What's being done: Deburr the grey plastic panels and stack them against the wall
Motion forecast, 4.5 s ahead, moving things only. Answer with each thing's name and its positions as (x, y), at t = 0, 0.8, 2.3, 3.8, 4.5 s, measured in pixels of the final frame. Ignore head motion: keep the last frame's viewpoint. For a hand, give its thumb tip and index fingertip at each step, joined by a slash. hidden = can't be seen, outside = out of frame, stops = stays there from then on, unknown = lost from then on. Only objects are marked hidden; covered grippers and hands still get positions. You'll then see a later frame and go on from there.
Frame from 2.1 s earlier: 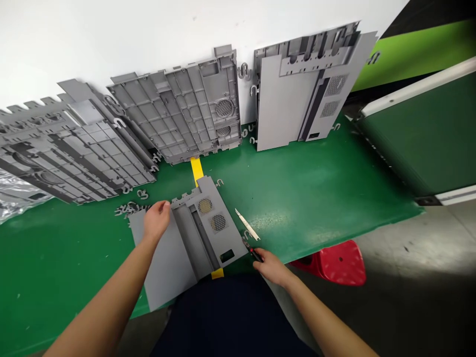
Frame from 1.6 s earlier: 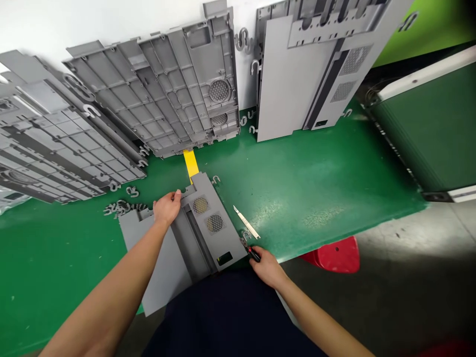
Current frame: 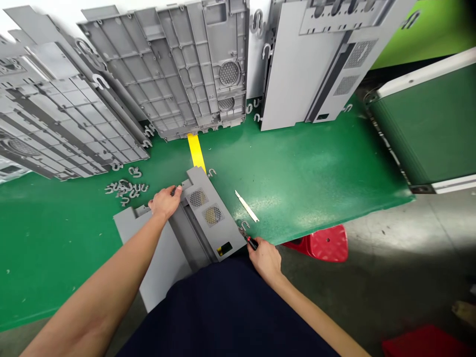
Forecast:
black-handled side cutters: (250, 240) (248, 240) (247, 242) (160, 172) (149, 168)
right hand: (250, 244)/(252, 246) (249, 243)/(252, 245) (249, 243)/(250, 245) (203, 187)/(216, 195) (203, 185)/(217, 197)

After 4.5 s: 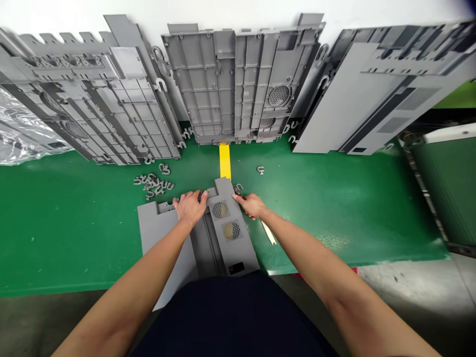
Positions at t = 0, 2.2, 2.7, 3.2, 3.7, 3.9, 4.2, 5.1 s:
grey plastic panel with vents: (201, 239) hidden hidden hidden (195, 293) (202, 284) (207, 288) (239, 289)
black-handled side cutters: (240, 195) (331, 280) stops
cream deburring knife: (269, 233) (269, 233) (263, 225) (267, 235) (297, 234) (309, 233) (313, 229) (276, 203)
right hand: (230, 195)/(240, 208) (269, 209)/(268, 211) (264, 231)/(265, 225) (264, 231)/(264, 229) (290, 215)/(277, 215) (301, 211)/(284, 213) (299, 202)/(281, 209) (260, 170)/(290, 187)

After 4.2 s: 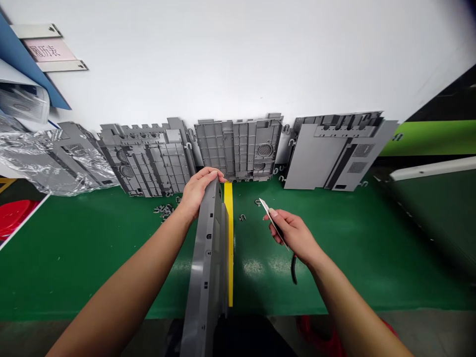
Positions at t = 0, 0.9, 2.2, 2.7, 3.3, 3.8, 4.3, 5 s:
grey plastic panel with vents: (208, 260) (229, 263) (237, 269) stops
cream deburring knife: (272, 219) (239, 188) (244, 188) (245, 190) (245, 197) (245, 185) (245, 188) (250, 211)
left hand: (220, 169)/(222, 175) (224, 169)/(233, 180) (233, 171)/(240, 179) (235, 171)/(241, 180) (233, 170)/(240, 180) (232, 171)/(240, 180) (234, 170)/(241, 180) (242, 171)/(240, 180)
right hand: (271, 210)/(264, 219) (240, 184)/(259, 196) (247, 186)/(264, 194) (248, 189)/(266, 198) (248, 197)/(267, 206) (249, 181)/(263, 191) (251, 186)/(268, 194) (254, 207)/(279, 218)

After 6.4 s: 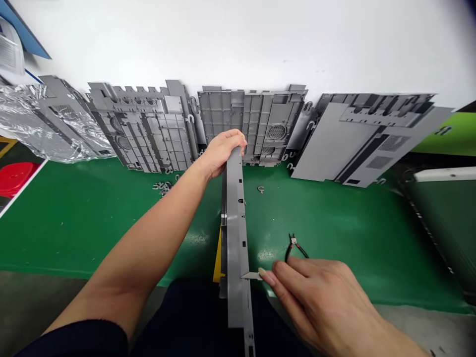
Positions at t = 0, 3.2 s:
grey plastic panel with vents: (235, 243) (203, 239)
cream deburring knife: (258, 276) (328, 293)
left hand: (246, 145)/(244, 145) (218, 156)/(211, 164)
right hand: (269, 279)/(286, 296) (328, 279)/(314, 313)

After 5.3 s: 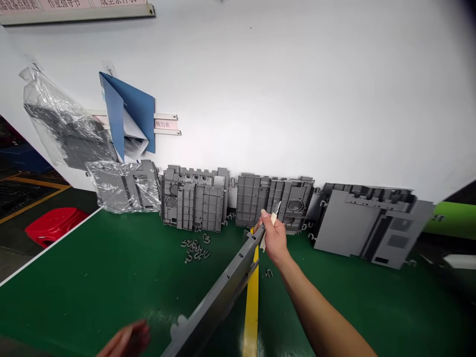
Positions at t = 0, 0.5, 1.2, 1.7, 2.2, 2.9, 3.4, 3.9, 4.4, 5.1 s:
grey plastic panel with vents: (221, 295) (245, 286) (255, 291) (257, 293) (256, 299) (256, 302) stops
cream deburring knife: (273, 218) (273, 216) (273, 217) (295, 247) (273, 237) (273, 238) (274, 237) (274, 237) (274, 238) (275, 241)
right hand: (263, 213)/(260, 226) (265, 209)/(263, 222) (266, 208)/(261, 221) (295, 239)/(296, 256) (276, 235)/(290, 249) (275, 239)/(293, 252) (279, 236)/(293, 251) (279, 238)/(294, 251) (279, 239)/(295, 251) (280, 242)/(297, 255)

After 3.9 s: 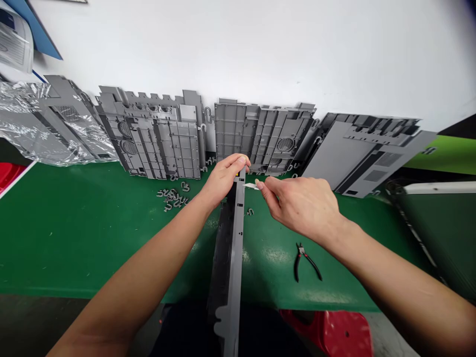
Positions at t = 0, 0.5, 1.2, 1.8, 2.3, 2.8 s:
cream deburring knife: (254, 185) (254, 187) (255, 190) (255, 193) (249, 212) (254, 185)
right hand: (260, 187)/(278, 200) (261, 188)/(279, 200) (262, 191)/(280, 203) (262, 195)/(281, 207) (256, 209)/(278, 223) (260, 184)/(275, 200)

